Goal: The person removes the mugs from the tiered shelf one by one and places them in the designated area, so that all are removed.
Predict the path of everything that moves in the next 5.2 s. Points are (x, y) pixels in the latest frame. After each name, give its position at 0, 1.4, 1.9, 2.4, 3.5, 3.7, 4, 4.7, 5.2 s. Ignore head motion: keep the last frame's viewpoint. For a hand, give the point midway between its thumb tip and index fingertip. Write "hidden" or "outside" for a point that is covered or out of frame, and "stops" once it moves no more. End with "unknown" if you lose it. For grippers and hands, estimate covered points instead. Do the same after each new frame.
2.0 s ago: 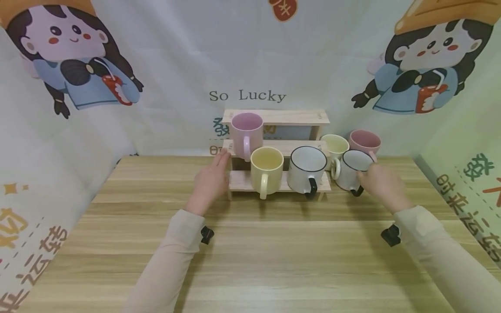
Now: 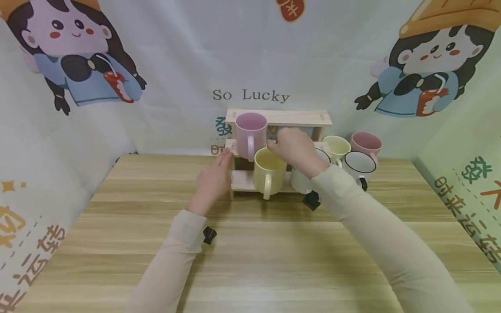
light purple mug: (250, 135) (251, 133) (249, 133) (249, 125) (299, 116) (312, 117) (331, 119) (378, 130) (400, 139)
right hand: (269, 148) (243, 149) (245, 146) (248, 140) (296, 134) (308, 136) (327, 138) (371, 147) (391, 156)

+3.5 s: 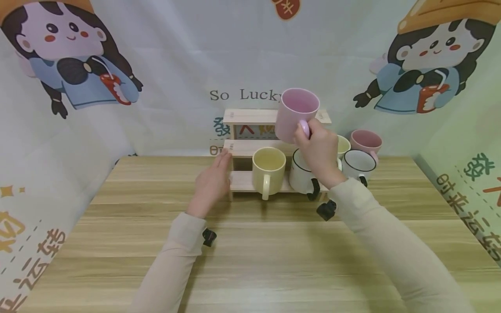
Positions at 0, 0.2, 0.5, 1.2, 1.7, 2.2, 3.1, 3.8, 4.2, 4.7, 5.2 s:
light purple mug: (297, 115) (310, 116) (331, 118) (380, 128) (402, 137) (409, 149) (399, 163) (393, 170) stops
right hand: (294, 134) (306, 135) (325, 138) (370, 146) (391, 154) (397, 163) (389, 172) (385, 178) (384, 180) (379, 180) (380, 175)

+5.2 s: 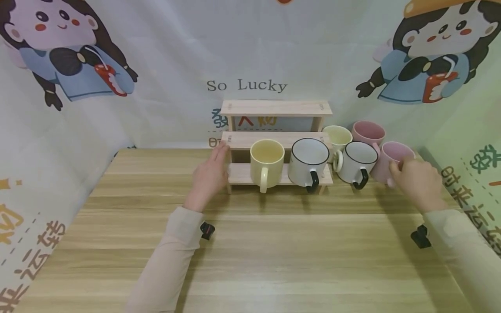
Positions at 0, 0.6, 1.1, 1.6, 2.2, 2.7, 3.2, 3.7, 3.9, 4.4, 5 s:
white mug with black rim and handle: (308, 163) (308, 163) (308, 163) (308, 163) (308, 162) (310, 162) (323, 165) (344, 169) (349, 171) (356, 173) (354, 183)
right hand: (381, 169) (363, 165) (342, 168) (320, 172) (303, 178) (307, 175) (323, 178) (343, 182) (347, 184) (355, 188) (352, 191)

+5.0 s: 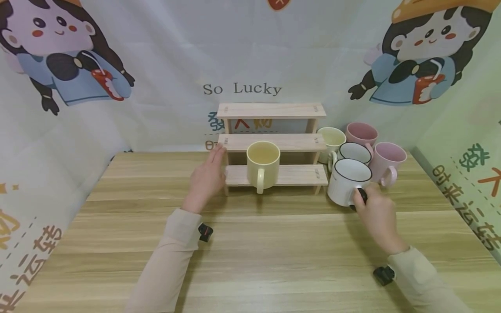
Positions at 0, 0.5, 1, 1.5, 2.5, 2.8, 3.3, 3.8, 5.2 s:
large yellow mug: (263, 164) (263, 164) (263, 164) (263, 164) (263, 164) (263, 164) (263, 164) (267, 164) (278, 172)
right hand: (347, 191) (345, 195) (341, 197) (345, 189) (287, 186) (270, 183) (259, 183) (270, 180) (283, 180)

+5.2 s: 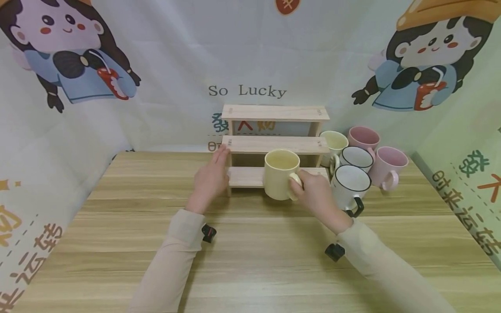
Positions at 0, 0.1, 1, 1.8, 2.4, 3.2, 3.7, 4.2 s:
large yellow mug: (281, 174) (284, 176) (335, 167) (400, 173) (398, 186) (389, 189) (386, 187) (385, 184)
right hand: (287, 181) (290, 182) (340, 182) (398, 191) (398, 200) (389, 198) (386, 196) (381, 195)

